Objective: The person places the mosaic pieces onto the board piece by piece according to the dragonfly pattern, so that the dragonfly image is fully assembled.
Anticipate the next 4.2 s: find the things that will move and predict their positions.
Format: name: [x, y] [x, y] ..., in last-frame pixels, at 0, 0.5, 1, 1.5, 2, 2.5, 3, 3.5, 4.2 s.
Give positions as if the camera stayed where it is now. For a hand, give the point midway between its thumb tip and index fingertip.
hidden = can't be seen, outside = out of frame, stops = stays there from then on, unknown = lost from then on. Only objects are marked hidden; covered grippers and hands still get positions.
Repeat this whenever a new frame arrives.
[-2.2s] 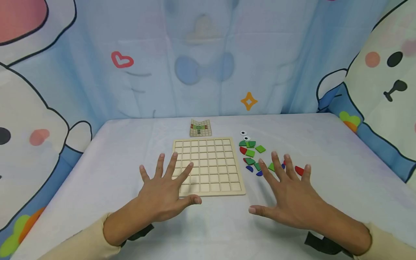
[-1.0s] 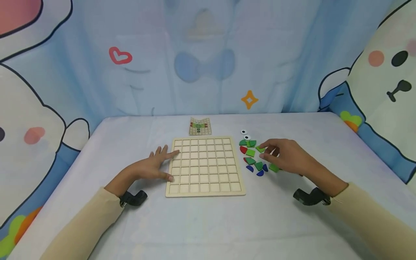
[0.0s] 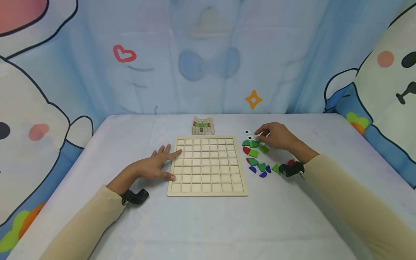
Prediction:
white round eye piece: [250, 138] [250, 138] [250, 137] [251, 138] [243, 137] [221, 146] [212, 145] [208, 142] [205, 146]
right hand: [266, 137] [260, 138] [259, 138] [261, 140] [252, 139] [231, 147] [223, 146] [219, 144] [216, 147]

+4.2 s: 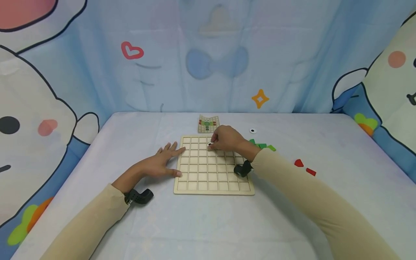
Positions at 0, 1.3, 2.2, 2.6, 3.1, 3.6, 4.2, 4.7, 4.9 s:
white round eye piece: [253, 131] hidden [252, 131] [255, 131] [253, 129] [232, 132] [205, 143] stops
right hand: [222, 146] [256, 129] [263, 132] [266, 133] [263, 132] [242, 135] [217, 144] [213, 146] [213, 146]

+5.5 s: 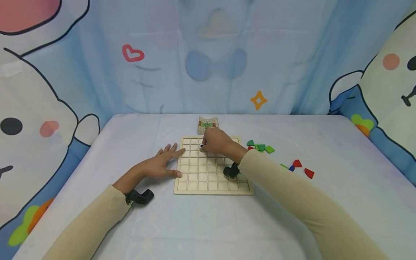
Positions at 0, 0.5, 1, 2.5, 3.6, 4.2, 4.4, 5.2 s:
green quarter-circle piece: [261, 147] [261, 147] hidden [260, 147] [258, 143] [237, 146] [227, 148] [212, 151]
right hand: [214, 147] [219, 144] [246, 147] [272, 147] [266, 144] [246, 148] [236, 150] [221, 153]

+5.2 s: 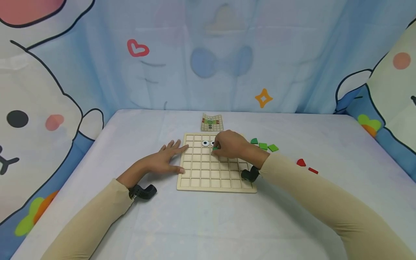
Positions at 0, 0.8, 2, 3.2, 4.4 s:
right hand: [224, 151] [224, 151] [225, 152] [262, 138] [266, 141]

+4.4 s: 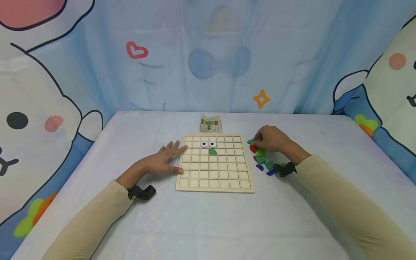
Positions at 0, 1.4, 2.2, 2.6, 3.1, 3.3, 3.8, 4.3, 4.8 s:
green quarter-circle piece: [252, 142] [206, 151] stops
right hand: [264, 142] [220, 150] [218, 151] [218, 151] [219, 149] [224, 147] [257, 158] [270, 161] [268, 160]

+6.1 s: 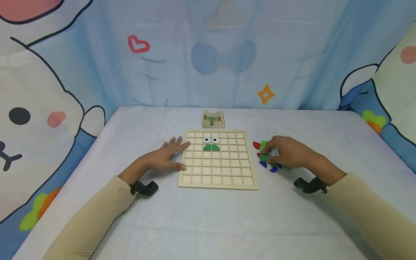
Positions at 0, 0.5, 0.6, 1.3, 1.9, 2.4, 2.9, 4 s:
green quarter-circle piece: [264, 157] [264, 156] [264, 156] [252, 154] [221, 154] [215, 153] stops
right hand: [275, 159] [272, 158] [271, 158] [261, 154] [231, 155] [225, 153] [226, 153] [244, 152]

